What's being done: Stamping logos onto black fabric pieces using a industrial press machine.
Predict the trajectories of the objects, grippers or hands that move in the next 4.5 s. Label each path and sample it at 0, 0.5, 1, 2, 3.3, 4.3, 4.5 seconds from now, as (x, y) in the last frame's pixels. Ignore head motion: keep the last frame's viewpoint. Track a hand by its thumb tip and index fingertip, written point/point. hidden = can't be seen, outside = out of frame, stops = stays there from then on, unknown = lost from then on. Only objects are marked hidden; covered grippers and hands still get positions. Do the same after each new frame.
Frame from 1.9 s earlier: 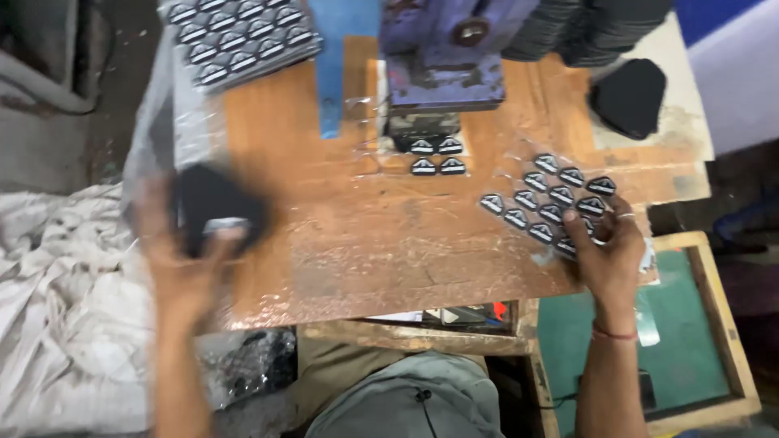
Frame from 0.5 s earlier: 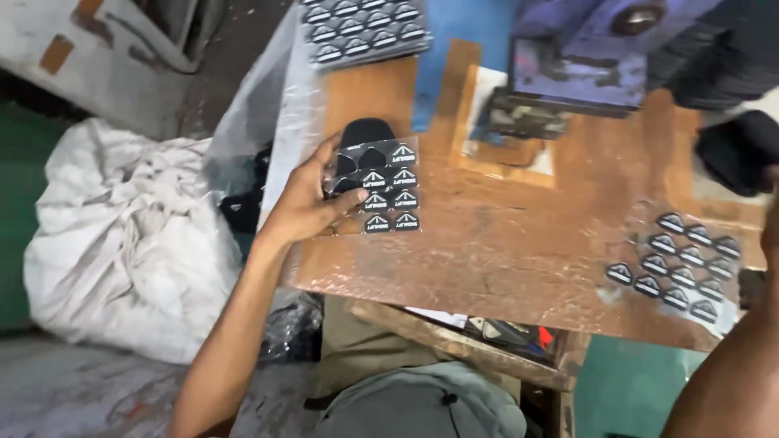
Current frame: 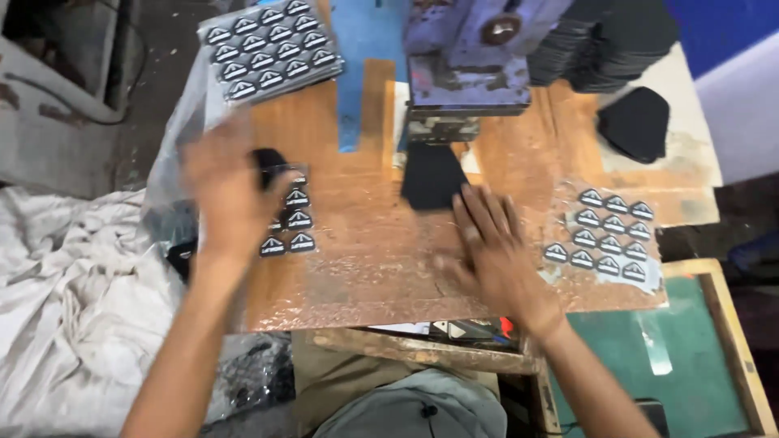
clear sheet of logo labels: (601, 234) (601, 234) (608, 237) (466, 146) (494, 130) (499, 135) (499, 135)
clear sheet of logo labels, partly used: (285, 217) (285, 217) (285, 217) (285, 217) (285, 217) (263, 264) (392, 257)
black fabric piece: (270, 173) (270, 173) (270, 173) (270, 173) (270, 173) (227, 229) (373, 223)
black fabric piece: (433, 178) (428, 153) (429, 153) (421, 158) (432, 151) stops
left hand: (301, 177)/(249, 112) (416, 199)/(407, 151) (409, 204)/(404, 161) (403, 192)/(401, 157) (412, 190)/(412, 150) (246, 251)/(233, 223) (392, 239)/(389, 211)
right hand: (437, 259)/(459, 197) (440, 203)/(453, 156) (609, 249)/(642, 228) (497, 132)/(498, 126) (497, 126)/(502, 116) (494, 260)/(493, 231) (419, 237)/(424, 209)

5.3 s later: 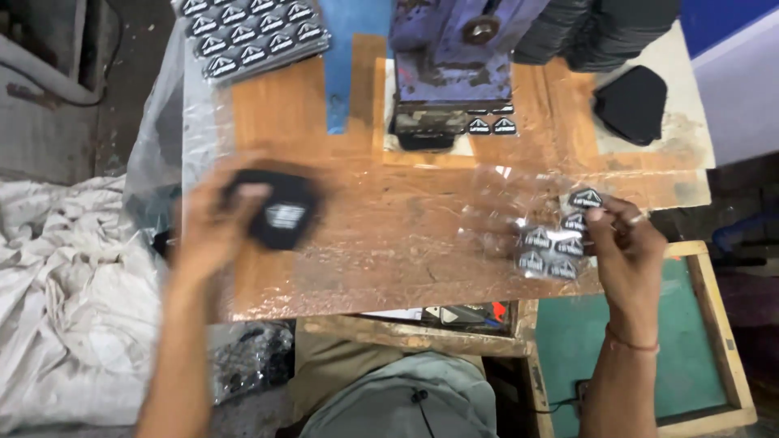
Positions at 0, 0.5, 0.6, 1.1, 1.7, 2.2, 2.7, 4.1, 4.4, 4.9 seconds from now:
clear sheet of logo labels: (489, 123) (489, 123) (489, 123) (399, 138) (238, 158) stops
clear sheet of logo labels, partly used: (529, 225) (562, 220) (584, 229) (599, 230) (599, 230) (599, 230) (588, 224) (425, 130) (427, 131) (433, 131)
black fabric piece: (425, 141) (425, 141) (462, 129) (337, 145) (186, 184) stops
black fabric piece: (631, 105) (631, 105) (631, 105) (670, 93) (430, 147) (433, 125) (433, 126) (429, 136) stops
left hand: (263, 188)/(257, 156) (376, 150)/(346, 96) (424, 134)/(384, 63) (343, 187)/(320, 109) (354, 181)/(322, 123) (415, 182)/(408, 128) (412, 181)/(408, 135) (403, 170)/(409, 130) stops
right hand: (590, 218)/(590, 206) (610, 214)/(624, 199) (631, 219)/(644, 202) (645, 138)/(667, 118) (430, 232)/(449, 169) (449, 174)/(455, 136) (589, 217)/(665, 195) (467, 136)/(474, 110) (467, 137)/(474, 110) (468, 142)/(476, 116)

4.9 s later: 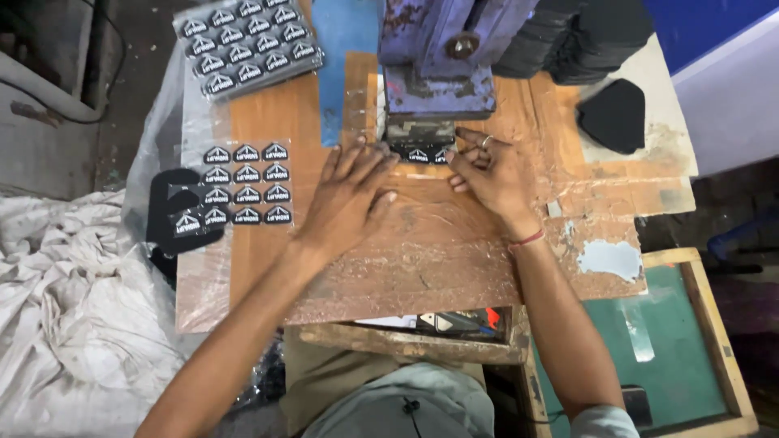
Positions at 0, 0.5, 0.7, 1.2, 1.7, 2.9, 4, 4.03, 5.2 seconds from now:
clear sheet of logo labels: (234, 187) (211, 217) (323, 272) (429, 331) (542, 219) (544, 223) (550, 233) stops
clear sheet of logo labels, partly used: (416, 152) (415, 156) (415, 156) (415, 156) (415, 156) (429, 148) (368, 259) (366, 259) (544, 198)
black fabric piece: (181, 211) (148, 241) (294, 278) (362, 207) (350, 226) hidden hidden hidden hidden
black fabric piece: (414, 157) (411, 158) (411, 158) (411, 158) (411, 158) (416, 151) (370, 243) (368, 241) (265, 212)
left hand: (390, 196)/(393, 156) (179, 263)/(141, 240) (313, 300)/(290, 257) (371, 231)/(344, 182) (360, 250)/(332, 166) (418, 140)/(360, 52) (370, 194)/(366, 219) (372, 196)/(370, 219) (272, 217)/(232, 156)
right hand: (451, 161)/(457, 136) (471, 255)/(471, 233) (387, 284)/(408, 208) (420, 352)/(412, 339) (577, 225)/(612, 204) (580, 224)/(610, 203) (394, 233)/(394, 228) (401, 260)/(395, 253) (528, 299)/(526, 296)

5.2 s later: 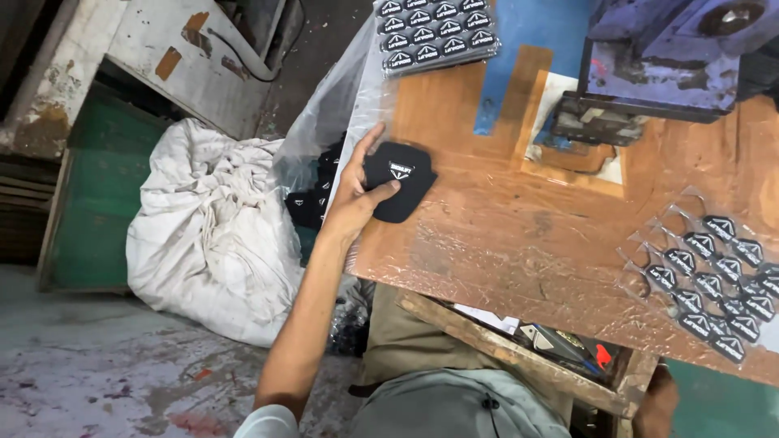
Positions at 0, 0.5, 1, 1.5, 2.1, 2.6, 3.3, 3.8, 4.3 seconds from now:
clear sheet of logo labels, partly used: (700, 258) (700, 258) (700, 258) (700, 258) (700, 258) (721, 262) (761, 307) stops
black fabric piece: (398, 181) (391, 176) (392, 174) (391, 174) (391, 176) (356, 184) hidden hidden hidden
black fabric piece: outside outside outside outside outside outside outside (545, 166) (559, 162)
left hand: (401, 188)/(385, 126) (368, 165)/(367, 133) (360, 157)/(368, 134) (358, 157)/(366, 133) (363, 159)/(365, 132) (355, 181)/(335, 143) (354, 175)/(328, 137) (514, 207)/(518, 150) (529, 209)/(530, 157)
right hand: (639, 367)/(638, 363) (642, 370)/(649, 362) (633, 381)/(644, 377) (642, 354)/(635, 349) (657, 368)/(658, 359) (655, 305)/(681, 281) outside (540, 234)/(568, 180) (563, 208)/(578, 175)

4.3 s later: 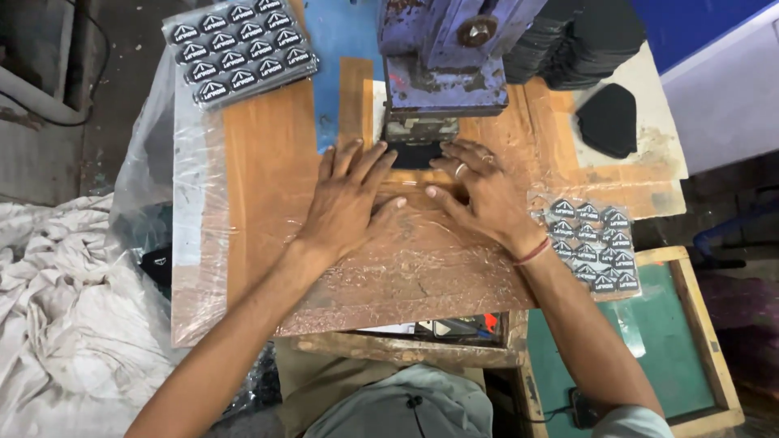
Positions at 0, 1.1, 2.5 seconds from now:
clear sheet of logo labels, partly used: (584, 234) (603, 234) (419, 146)
right hand: (430, 196)/(433, 164) (620, 252)/(647, 243) (452, 155)/(455, 131)

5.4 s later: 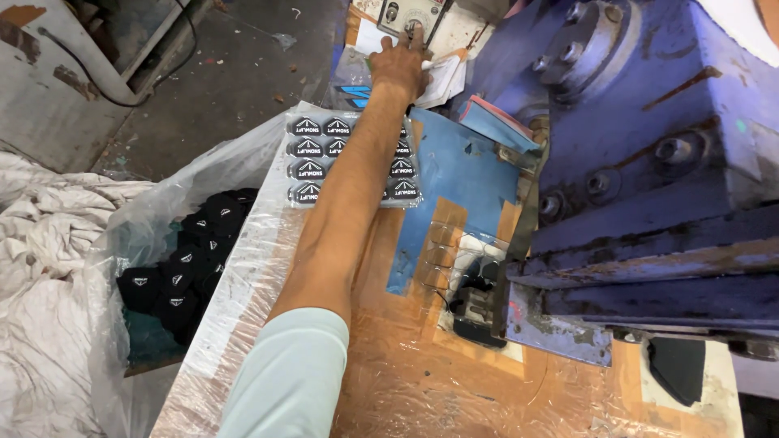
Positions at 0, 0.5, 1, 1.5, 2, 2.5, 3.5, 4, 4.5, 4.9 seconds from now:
clear sheet of logo labels, partly used: (456, 268) (456, 268) (456, 268) (456, 268) (456, 268) (456, 268) (452, 305) (299, 328) (276, 319) (276, 319)
black fabric piece: (475, 321) (475, 321) (475, 321) (475, 321) (475, 321) (475, 321) (460, 317) (281, 351) (252, 338) (252, 338)
black fabric piece: (677, 369) (677, 369) (677, 369) (677, 369) (677, 369) (677, 369) (669, 363) (670, 399) (460, 327) (462, 325)
left hand: (431, 81)/(418, 24) (431, 81)/(417, 20) (460, 44)/(435, 43) (334, 388)/(333, 352) (341, 413)/(340, 381) (331, 417)/(328, 384) (460, 317)/(461, 264) (275, 392)/(256, 277) (430, 369)/(428, 300) (432, 379)/(435, 317)

